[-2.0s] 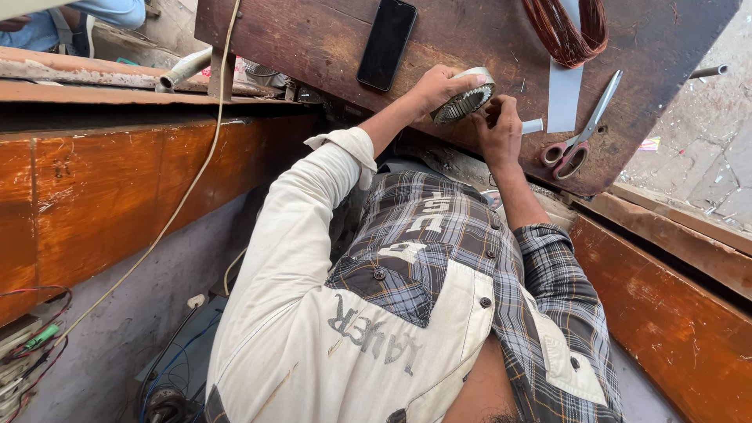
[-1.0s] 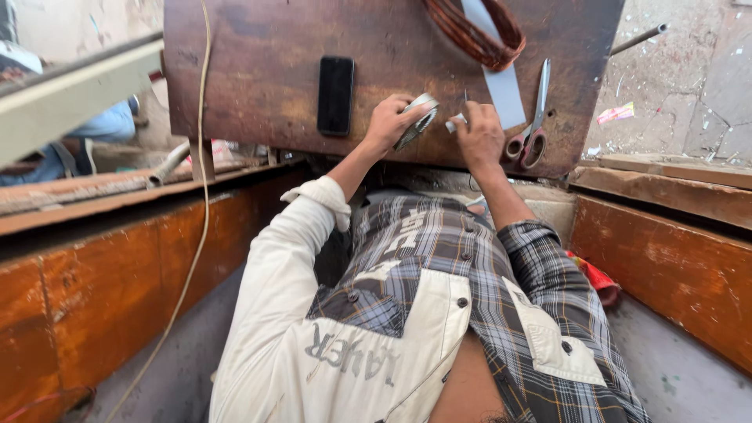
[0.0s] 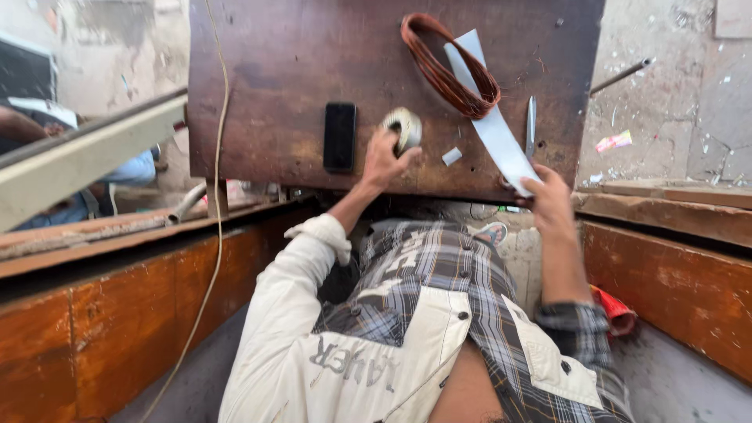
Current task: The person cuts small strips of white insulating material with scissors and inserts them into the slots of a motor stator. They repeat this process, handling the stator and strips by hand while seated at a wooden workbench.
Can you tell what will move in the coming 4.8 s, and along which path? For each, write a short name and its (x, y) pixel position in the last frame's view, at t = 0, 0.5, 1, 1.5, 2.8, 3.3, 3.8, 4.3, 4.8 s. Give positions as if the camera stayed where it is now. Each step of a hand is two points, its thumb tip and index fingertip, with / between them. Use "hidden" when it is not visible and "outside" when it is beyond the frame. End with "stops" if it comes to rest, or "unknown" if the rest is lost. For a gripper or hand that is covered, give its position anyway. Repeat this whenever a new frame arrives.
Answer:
round slotted motor stator: (402, 130) (392, 133) (427, 144) stops
long white insulation strip: (490, 120) (565, 195) (538, 131) (539, 130) (488, 228) (500, 264) (484, 265) (520, 255) (518, 247)
left hand: (418, 155)/(406, 151) (420, 160)/(406, 145) (543, 134)/(551, 127) (547, 39)/(547, 44) (466, 230)/(463, 196) (475, 230)/(473, 220) (476, 238)/(476, 231) (504, 233)/(507, 226) (503, 219)/(503, 212)
right hand: (523, 183)/(533, 170) (643, 258)/(652, 245) (543, 187)/(593, 147) (536, 221)/(537, 208) (497, 221)/(486, 211) (486, 229)/(486, 220) (483, 232)/(480, 223) (511, 224)/(510, 216) (502, 211)/(500, 204)

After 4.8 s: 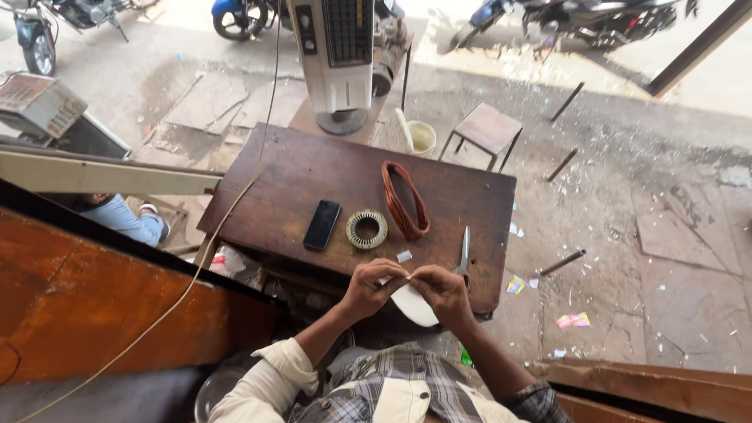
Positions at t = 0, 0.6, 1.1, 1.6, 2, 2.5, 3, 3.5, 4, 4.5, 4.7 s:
long white insulation strip: (414, 304) (402, 293) (402, 302) (404, 296) (410, 296) (428, 302) (426, 300) (429, 296) (488, 328) (494, 341) (499, 358)
left hand: (406, 280)/(407, 274) (397, 276)/(398, 271) (398, 270)/(396, 269) (403, 266)/(399, 266) (411, 271)/(408, 269) (430, 282)/(428, 277) (428, 286)/(428, 280) (427, 280)/(428, 276) (422, 289)/(434, 268) (411, 297)/(411, 290) (409, 298)/(409, 296)
right hand: (413, 282)/(413, 276) (408, 280)/(406, 275) (401, 277)/(398, 275) (405, 275)/(405, 272) (413, 280)/(414, 276) (431, 287)/(433, 284) (429, 290)/(432, 289) (432, 286)/(434, 283) (431, 286)/(433, 284) (420, 299)/(424, 293) (421, 300)/(422, 295)

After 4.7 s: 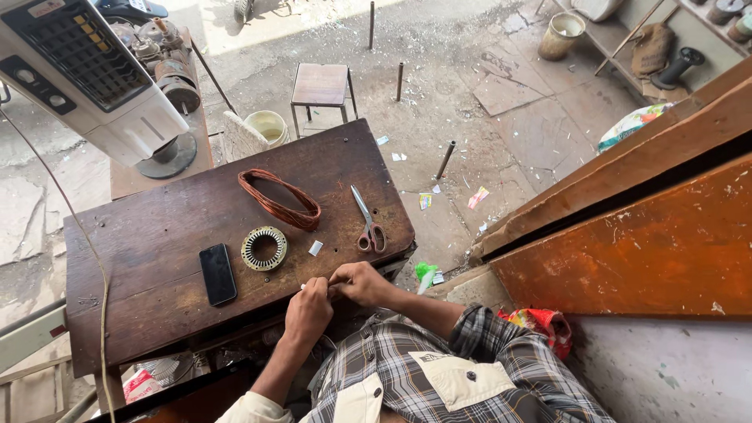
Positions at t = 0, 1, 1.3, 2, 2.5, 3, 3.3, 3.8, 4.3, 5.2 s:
long white insulation strip: (424, 280) (409, 283) (398, 260) (390, 261) (393, 265) (392, 269) (391, 270) (394, 269) (398, 262) (296, 289)
left hand: (326, 293)/(324, 291) (337, 290)/(333, 286) (340, 292)/(334, 287) (339, 290)/(335, 287) (338, 292)/(331, 289) (340, 293)/(332, 289) stops
right hand: (333, 290)/(331, 285) (344, 287)/(340, 282) (347, 289)/(341, 284) (345, 287)/(342, 283) (344, 288)/(339, 285) (345, 289)/(340, 285) stops

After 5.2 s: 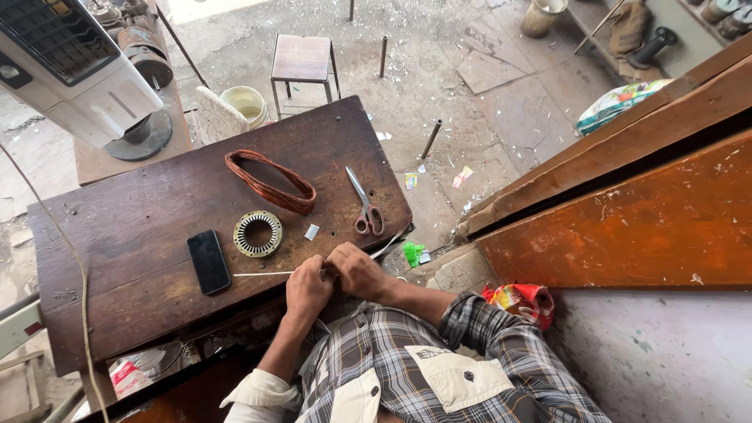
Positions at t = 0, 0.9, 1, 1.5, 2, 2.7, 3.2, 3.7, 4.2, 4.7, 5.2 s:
long white insulation strip: (280, 274) (278, 267) (277, 262) (289, 257) (260, 271) (251, 275) (249, 282) (247, 273) stops
left hand: (331, 273)/(322, 269) (333, 269)/(326, 265) (333, 265)/(328, 263) (346, 263)/(341, 257) (334, 274)/(328, 271) (326, 288)/(320, 283) (329, 287)/(321, 283) (327, 287)/(322, 283) (329, 287)/(327, 284) (337, 290)/(332, 286) (337, 290)/(333, 287)
right hand: (337, 270)/(331, 266) (344, 263)/(336, 259) (342, 263)/(337, 258) (356, 258)/(352, 255) (340, 273)/(336, 268) (336, 283)/(329, 279) (334, 282)/(329, 280) (333, 283)/(329, 281) (335, 284)/(333, 280) (340, 287)/(338, 282) (345, 285)/(340, 282)

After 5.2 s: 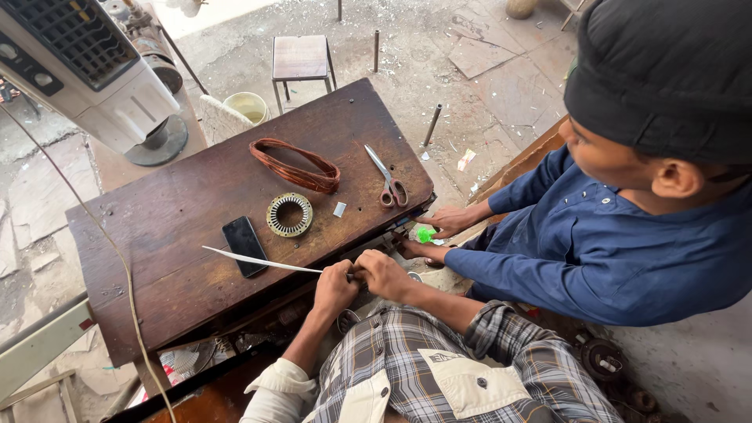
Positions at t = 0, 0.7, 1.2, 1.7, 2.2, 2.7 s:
long white insulation strip: (266, 262) (279, 236) (334, 200) (311, 202) (326, 227) (356, 195)
left hand: (356, 277)/(351, 274) (365, 257)/(361, 254) (406, 246)/(403, 244) (369, 270)/(369, 261) (399, 269)/(399, 263) (429, 260)/(418, 253)
right hand: (363, 271)/(358, 269) (366, 259)/(367, 254) (412, 256)/(415, 249) (367, 276)/(374, 265) (398, 269)/(400, 262) (427, 262)/(431, 257)

